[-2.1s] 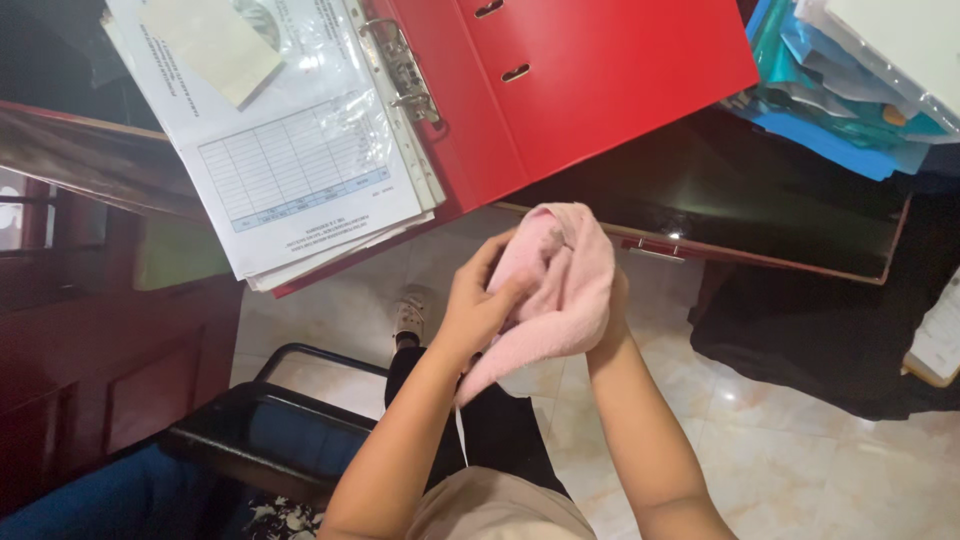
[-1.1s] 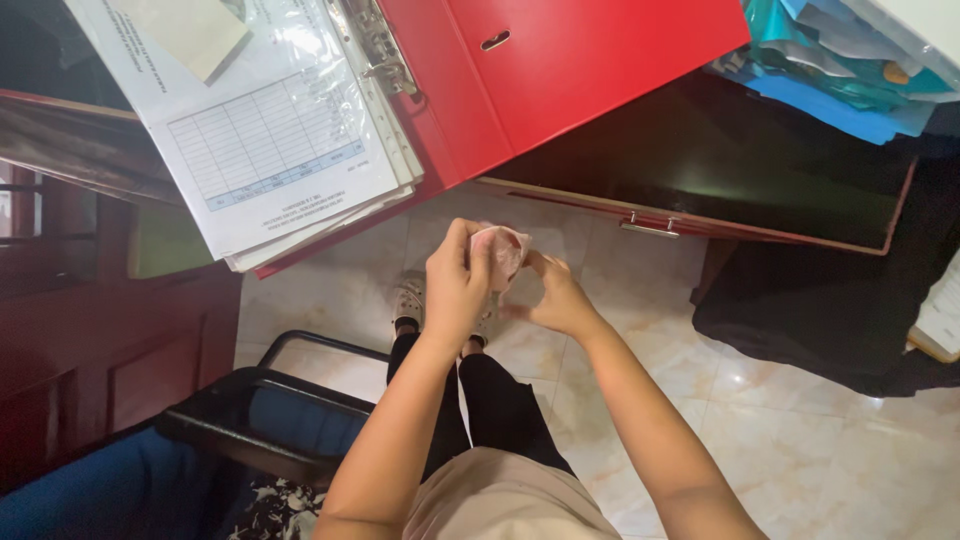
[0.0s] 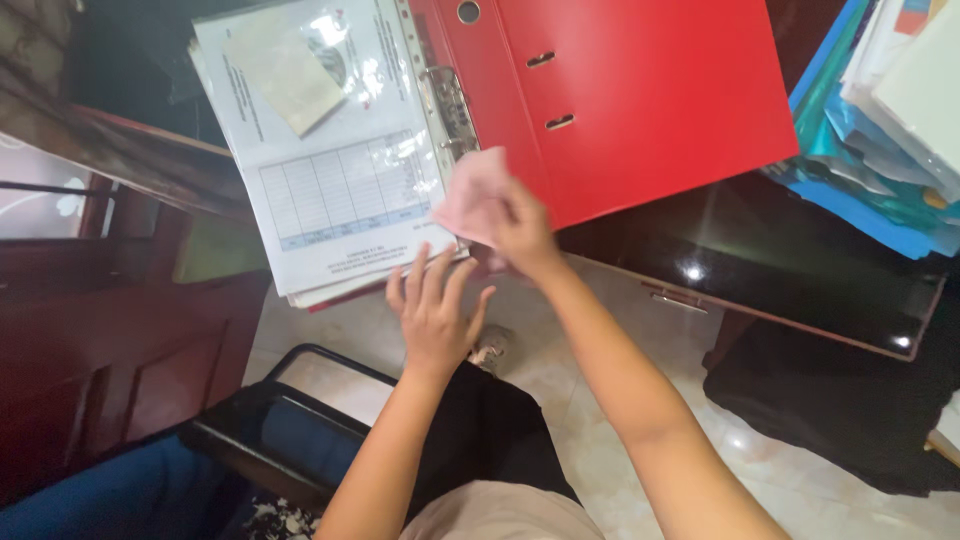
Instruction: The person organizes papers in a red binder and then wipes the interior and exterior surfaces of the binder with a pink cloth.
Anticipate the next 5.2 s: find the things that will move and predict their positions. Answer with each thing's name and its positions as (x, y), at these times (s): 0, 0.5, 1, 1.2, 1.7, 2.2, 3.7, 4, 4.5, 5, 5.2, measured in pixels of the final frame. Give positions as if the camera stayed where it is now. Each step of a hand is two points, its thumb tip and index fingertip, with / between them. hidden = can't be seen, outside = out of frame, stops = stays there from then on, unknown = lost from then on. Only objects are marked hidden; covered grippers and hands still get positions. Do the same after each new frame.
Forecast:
pink cloth: (474, 198) (486, 192) (496, 217) (518, 193) (498, 178) (498, 194) (515, 159) (502, 153) (516, 142) stops
red lever arch binder with papers: (495, 108) (495, 108) (495, 108) (495, 108) (495, 108) (495, 108) (495, 108) (490, 57) (483, 63) stops
left hand: (484, 288)/(467, 261) (436, 265)/(451, 239) (431, 260)/(450, 234) (436, 262)/(451, 234) (440, 265)/(454, 238) (442, 267)/(456, 243) (467, 100)/(453, 100) (463, 77)/(461, 67) (461, 97)/(457, 91) (480, 104)/(448, 92) (489, 102)/(449, 85)
right hand: (493, 203)/(491, 187) (460, 196)/(463, 154) (479, 233)/(483, 198) (506, 189)/(505, 172) (478, 222)/(480, 166) (491, 240)/(481, 187) (517, 110)/(516, 76) (494, 91)/(481, 74) (529, 76)/(516, 62) stops

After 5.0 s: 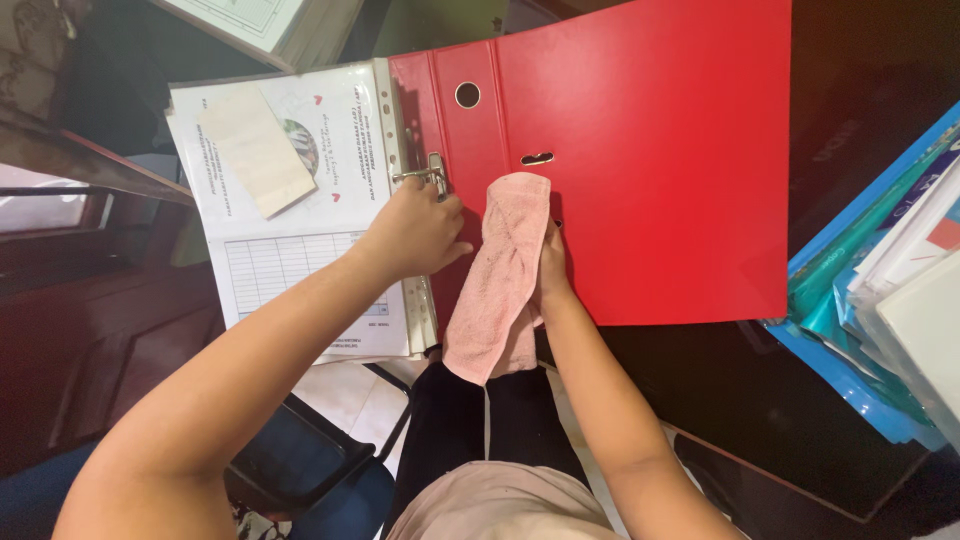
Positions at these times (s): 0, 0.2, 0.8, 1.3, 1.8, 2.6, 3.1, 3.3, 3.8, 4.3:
pink cloth: (499, 278) (500, 277) (496, 281) (454, 316) (441, 314) (406, 295) (463, 285) (448, 289) (453, 294) (457, 294)
red lever arch binder with papers: (477, 195) (477, 195) (477, 195) (458, 208) (468, 201) (455, 188) (461, 192) (462, 194) (457, 189) (465, 191)
left hand: (467, 251)/(437, 231) (475, 256)/(438, 229) (481, 245)/(468, 219) (416, 166)/(401, 168) (417, 164)/(411, 160) (407, 169)/(387, 160) (392, 177)/(376, 163) (395, 179)/(375, 162) (397, 169)/(379, 155) (398, 161)/(381, 148)
right hand: (526, 217)/(513, 201) (527, 216)/(513, 203) (513, 217)/(504, 202) (442, 267)/(445, 255) (443, 264)/(431, 263) (400, 279)/(413, 265) (484, 241)/(498, 229) (422, 217)/(425, 181) (429, 219)/(437, 213) (438, 233)/(433, 216)

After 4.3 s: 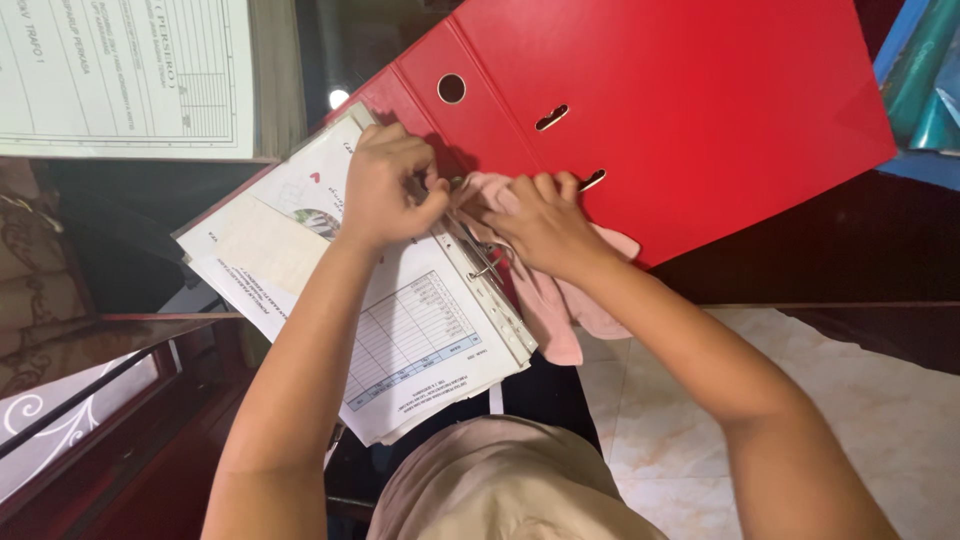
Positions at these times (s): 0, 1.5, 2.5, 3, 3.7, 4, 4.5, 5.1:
pink cloth: (552, 282) (553, 266) (565, 268) (560, 252) (566, 243) (533, 242) (573, 253) (548, 264)
red lever arch binder with papers: (513, 180) (505, 173) (509, 179) (508, 187) (482, 204) stops
left hand: (441, 191)/(419, 188) (421, 184)/(421, 158) (408, 146)/(418, 154) (382, 137)/(396, 136) (428, 160)/(432, 152) (429, 198)/(435, 163) (427, 205)/(438, 192) (414, 209)/(426, 201)
right hand: (502, 233)/(487, 219) (487, 201)/(470, 193) (519, 197)/(502, 183) (448, 216)/(446, 181) (454, 197)/(455, 191) (477, 210)/(477, 187) (456, 232)/(459, 214) (466, 258)/(486, 257)

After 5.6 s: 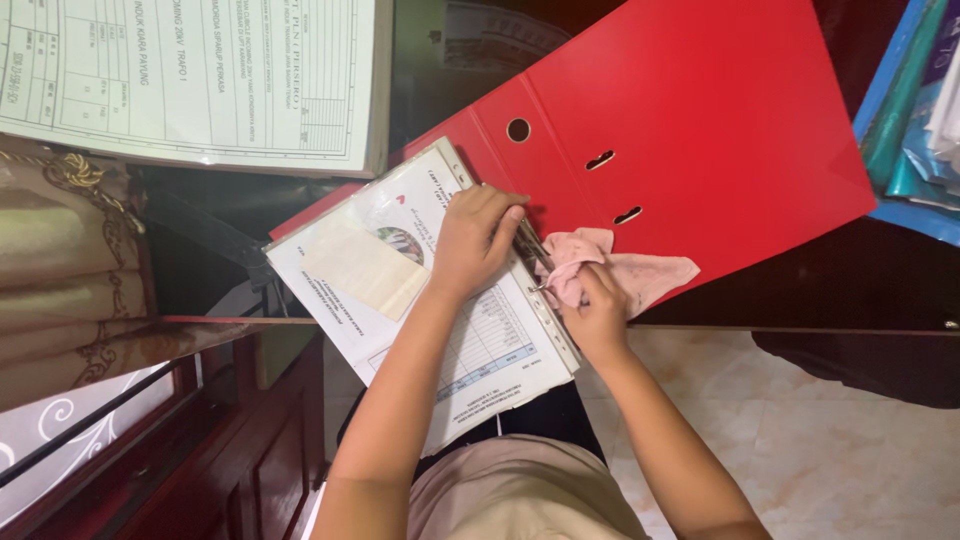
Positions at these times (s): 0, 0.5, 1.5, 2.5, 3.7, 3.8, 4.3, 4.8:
pink cloth: (603, 273) (612, 289) (662, 282) (590, 254) (599, 250) (602, 252) (608, 277) (569, 340)
left hand: (519, 213)/(523, 204) (497, 209)/(502, 202) (503, 197)/(497, 147) (497, 200)/(491, 200) (502, 201)/(486, 204) (502, 201)/(486, 206) (505, 200)/(489, 204) (505, 211)/(494, 216)
right hand: (564, 286)/(565, 270) (561, 285)/(569, 275) (672, 251)/(668, 247) (538, 223)/(552, 189) (523, 204)/(524, 181) (524, 208)/(528, 187) (548, 233)/(540, 220) (593, 338)/(578, 329)

